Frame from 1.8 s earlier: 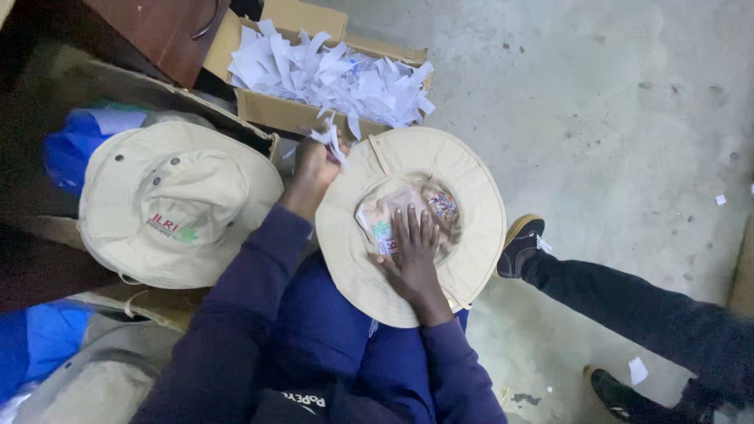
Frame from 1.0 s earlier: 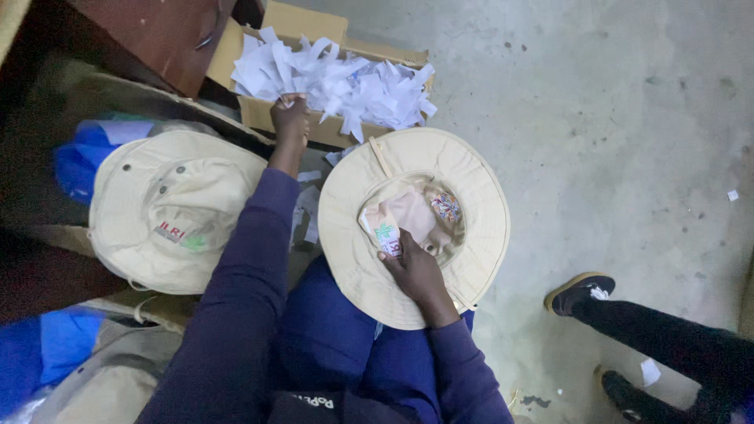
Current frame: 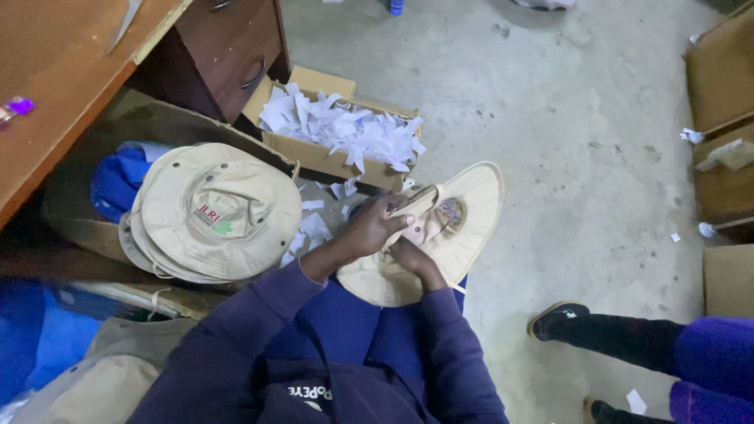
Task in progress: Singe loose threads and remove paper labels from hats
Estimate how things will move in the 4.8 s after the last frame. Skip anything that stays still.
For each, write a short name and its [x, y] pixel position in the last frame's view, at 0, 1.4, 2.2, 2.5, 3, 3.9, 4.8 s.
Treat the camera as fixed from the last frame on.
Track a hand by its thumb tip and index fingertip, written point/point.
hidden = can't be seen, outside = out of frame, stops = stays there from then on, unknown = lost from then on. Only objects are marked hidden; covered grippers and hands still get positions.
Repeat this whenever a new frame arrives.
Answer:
beige bucket hat with logo: [426, 236] [76, 370] stops
beige bucket hat with logo: [220, 210] [225, 207] [392, 192] [441, 234] [441, 265] [432, 269] [430, 271]
pink thread snips: hidden [217, 226] [309, 179] [369, 219] hidden hidden [390, 283]
left hand: [418, 222]/[422, 211] [208, 243]/[211, 235] [327, 179]/[322, 185] [384, 212]/[386, 222] [403, 247]/[402, 248] [386, 263]/[388, 261] [391, 304]/[397, 287]
right hand: [375, 257]/[388, 229] [382, 251]/[380, 250] [422, 273]/[408, 237] [486, 309]/[462, 277] [435, 274]/[449, 252] [422, 280]/[428, 269] [420, 282]/[426, 271]

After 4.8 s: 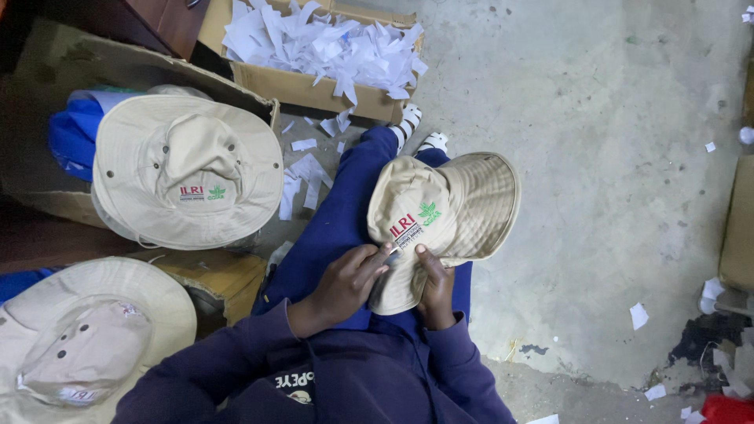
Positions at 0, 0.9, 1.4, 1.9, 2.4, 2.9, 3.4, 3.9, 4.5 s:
pink thread snips: [386, 252] [386, 252] [386, 253] [388, 252] [396, 231] [394, 225] [392, 233] [396, 231] [389, 229]
left hand: [389, 275]/[395, 257] [391, 276]/[394, 259] [389, 272]/[395, 258] [389, 271]/[398, 259] [395, 251]/[406, 240] [396, 247]/[407, 234] [392, 245]/[399, 241] stops
right hand: [421, 249]/[428, 233] [418, 251]/[431, 231] [412, 250]/[430, 228] [417, 251]/[432, 229] [415, 261]/[423, 239] [412, 263]/[420, 242] [410, 270]/[416, 246] [410, 267]/[419, 242] [408, 265]/[417, 240]

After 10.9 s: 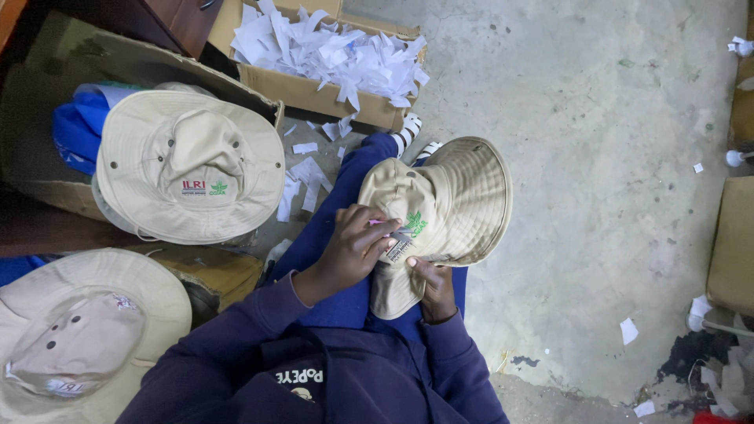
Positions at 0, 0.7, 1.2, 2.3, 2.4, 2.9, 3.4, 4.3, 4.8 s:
left hand: [395, 247]/[401, 232] [396, 255]/[406, 239] [396, 257]/[407, 240] [398, 252]/[406, 236] [396, 251]/[407, 238] [398, 250]/[406, 239] [395, 248]/[404, 233] [283, 199]/[291, 186] outside
right hand: [409, 265]/[418, 238] [416, 269]/[421, 243] [417, 263]/[420, 240] [414, 263]/[417, 241] [412, 265]/[415, 244] [416, 265]/[421, 238] [415, 263]/[423, 234] [422, 265]/[421, 249] [416, 280]/[416, 264]

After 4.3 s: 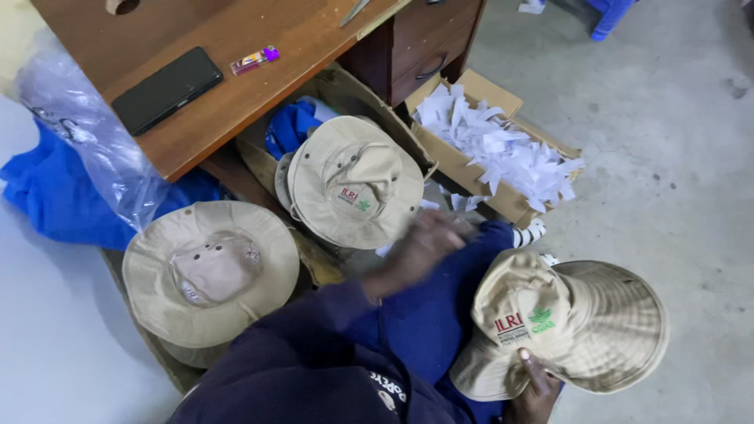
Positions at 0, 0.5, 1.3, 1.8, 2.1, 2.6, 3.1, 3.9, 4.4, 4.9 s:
beige bucket hat with logo: [554, 324] [547, 327] [540, 317] [544, 327] [544, 328] [550, 336] [565, 339] [563, 324] [551, 323] [556, 323]
pink thread snips: hidden hidden hidden hidden hidden hidden hidden [211, 118] [211, 118] [345, 199]
purple-topped lighter: [254, 60] [254, 60] [469, 301] [501, 378] [487, 318] [481, 380] [489, 309] [302, 129] [268, 70] hidden
left hand: [443, 239]/[453, 232] [240, 95]/[217, 83] [484, 286]/[490, 285] [512, 395]/[510, 388] [500, 333]/[506, 333] [493, 338]/[511, 322] [501, 329]/[497, 316] [297, 137]/[301, 117] [243, 95]/[236, 76] [294, 159]/[305, 160]
right hand: [520, 362]/[525, 346] [503, 373]/[511, 357] [505, 355]/[517, 338] [511, 374]/[517, 360] [511, 377]/[526, 351] [515, 382]/[529, 354] [529, 389]/[548, 357] [543, 351]/[544, 332] [526, 348]/[530, 329] [531, 354]/[541, 329]

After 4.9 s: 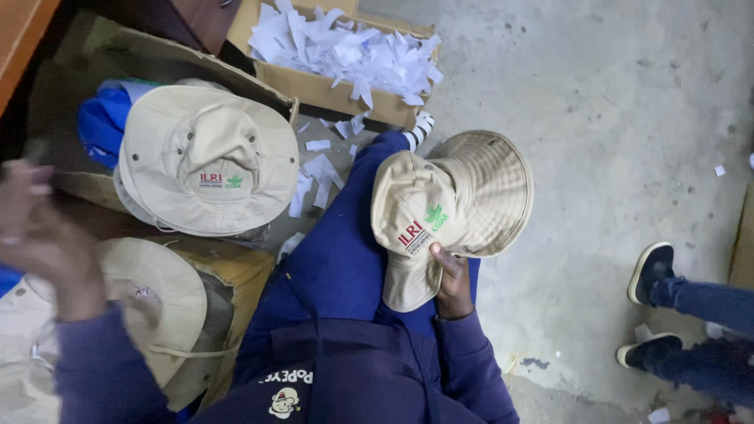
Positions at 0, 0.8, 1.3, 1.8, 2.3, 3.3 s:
pink thread snips: [128, 209] [401, 218] [400, 216] [401, 220] [401, 216] [396, 228]
left hand: [56, 182]/[82, 175] [404, 245]/[416, 228] [406, 243]/[419, 225] [401, 238]/[417, 228] [404, 237]/[416, 228] [401, 247]/[410, 235]

